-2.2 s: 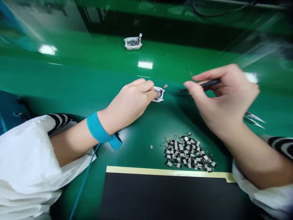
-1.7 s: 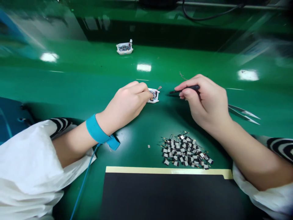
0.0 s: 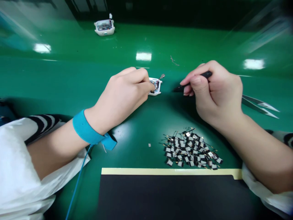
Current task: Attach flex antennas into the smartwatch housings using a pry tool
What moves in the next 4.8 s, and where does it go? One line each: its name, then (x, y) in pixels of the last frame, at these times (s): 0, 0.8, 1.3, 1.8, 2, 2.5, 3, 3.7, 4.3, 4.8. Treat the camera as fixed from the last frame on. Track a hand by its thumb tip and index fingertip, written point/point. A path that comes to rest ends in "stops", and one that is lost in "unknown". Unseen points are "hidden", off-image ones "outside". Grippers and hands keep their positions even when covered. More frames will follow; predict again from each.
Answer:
black pry tool: (194, 81) (193, 80) (193, 81) (195, 78) (178, 80) (172, 80) (166, 83) (176, 79) (170, 82) (167, 84)
right hand: (192, 76)/(183, 85) (189, 76)/(183, 85) (189, 76)/(185, 85) (191, 71)/(185, 82) (178, 70)/(170, 83) (172, 70)/(166, 83) (161, 78)/(161, 85) (175, 68)/(168, 83) (168, 73)/(163, 84) (159, 79)/(161, 86)

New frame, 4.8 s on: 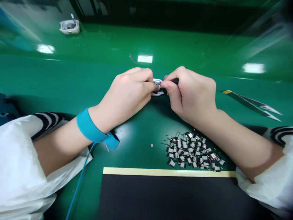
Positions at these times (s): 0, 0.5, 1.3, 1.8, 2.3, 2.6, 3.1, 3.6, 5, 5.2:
black pry tool: (170, 84) (170, 84) (192, 78) (182, 75) (169, 83) (169, 84) (167, 82) (202, 66) hidden (179, 99)
white smartwatch housing: (157, 87) (157, 87) (157, 86) (157, 86) (157, 87) (157, 87) (156, 88) (156, 86) (168, 103) (161, 102)
white smartwatch housing: (70, 26) (70, 26) (70, 26) (70, 26) (70, 26) (70, 26) (70, 26) (70, 26) (97, 77) (95, 84)
left hand: (153, 89)/(150, 95) (154, 89)/(150, 96) (155, 90)/(156, 94) (154, 89)/(153, 95) (152, 89)/(149, 95) (153, 89)/(150, 97) (152, 89)/(152, 98) (152, 93)/(157, 92) (109, 81)/(90, 61) (142, 106)/(138, 51)
right hand: (164, 79)/(164, 87) (162, 78)/(164, 89) (177, 80)/(182, 85) (178, 70)/(170, 81) (163, 79)/(163, 89) (164, 81)/(163, 91) (162, 78)/(162, 90) (204, 52)/(187, 78) (165, 114)/(163, 94) (161, 115)/(160, 94)

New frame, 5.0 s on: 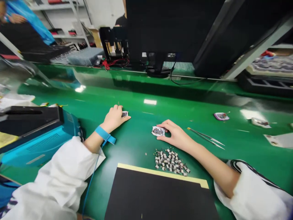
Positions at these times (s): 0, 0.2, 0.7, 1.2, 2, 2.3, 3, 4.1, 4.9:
black pry tool: hidden (164, 129) hidden hidden (160, 119) (161, 120) hidden hidden hidden
white smartwatch housing: (158, 131) (155, 130) (153, 126) (153, 126) (152, 122) (153, 125) (153, 128) (153, 127) (137, 96)
purple smartwatch housing: (222, 116) (222, 116) (222, 116) (222, 116) (222, 116) (222, 116) (222, 116) (222, 116) (194, 111)
left hand: (129, 117)/(122, 107) (145, 130)/(145, 109) (151, 130)/(154, 115) (151, 131)/(154, 115) (153, 128)/(151, 113) (154, 131)/(152, 115) (153, 133)/(152, 118) (153, 133)/(153, 119) (138, 101)/(134, 89)
right hand: (157, 137)/(156, 126) (155, 137)/(154, 126) (156, 124)/(156, 124) (151, 122)/(154, 124) (154, 119)/(152, 120) (153, 121)/(153, 121) (156, 127)/(152, 124) (153, 124)/(153, 126) (194, 110)/(193, 94)

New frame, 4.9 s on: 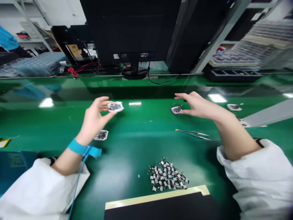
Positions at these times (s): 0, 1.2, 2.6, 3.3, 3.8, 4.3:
white smartwatch housing: (115, 107) (103, 115) stops
purple smartwatch housing: (176, 110) (147, 132) stops
left hand: (117, 114)/(109, 101) (150, 153)/(152, 152) (146, 135)/(149, 136) stops
right hand: (177, 112)/(173, 95) (148, 141)/(148, 128) stops

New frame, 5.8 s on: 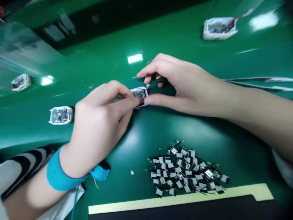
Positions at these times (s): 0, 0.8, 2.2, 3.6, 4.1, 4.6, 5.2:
black pry tool: (160, 80) (152, 87) (145, 93) hidden hidden hidden hidden
purple smartwatch housing: (139, 97) (138, 100) (129, 104) (119, 115) (113, 115) (101, 113) (107, 117)
left hand: (135, 104)/(142, 102) (133, 104)/(139, 106) (135, 104)/(139, 105) (139, 122)/(123, 70) (137, 118)/(119, 76) (133, 120)/(105, 73) (135, 125)/(115, 81)
right hand: (143, 103)/(140, 84) (144, 92)/(144, 92) (134, 99)/(139, 102) (124, 103)/(137, 103) (126, 104)/(122, 99) (119, 93)/(113, 97) (123, 99)/(123, 103)

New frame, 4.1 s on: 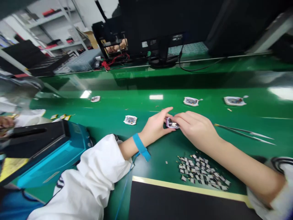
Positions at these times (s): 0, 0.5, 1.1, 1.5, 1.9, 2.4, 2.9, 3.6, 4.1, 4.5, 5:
purple smartwatch housing: (173, 123) (173, 120) (172, 122) (171, 124) (172, 125) (170, 125) (142, 103) stops
white smartwatch housing: (191, 101) (191, 101) (191, 101) (191, 101) (191, 101) (191, 101) (172, 101) (181, 124) (182, 123) (181, 124) (187, 122)
left hand: (175, 131)/(174, 110) (178, 129)/(172, 108) (178, 132)/(173, 111) (176, 132)/(170, 110) (177, 133)/(172, 111) (176, 133)/(171, 112) (145, 104)/(139, 90) (187, 160)/(181, 157) (178, 148)/(185, 152) (173, 143)/(178, 135) (179, 124)/(180, 124)
right hand: (177, 121)/(172, 119) (174, 116)/(172, 117) (174, 119)/(174, 120) (175, 120)/(170, 117) (173, 120)/(174, 121) (167, 120)/(171, 120) (173, 106)/(176, 99) (181, 131)/(182, 121) (181, 131)/(181, 120) (183, 123)/(181, 121) (181, 130)/(179, 115)

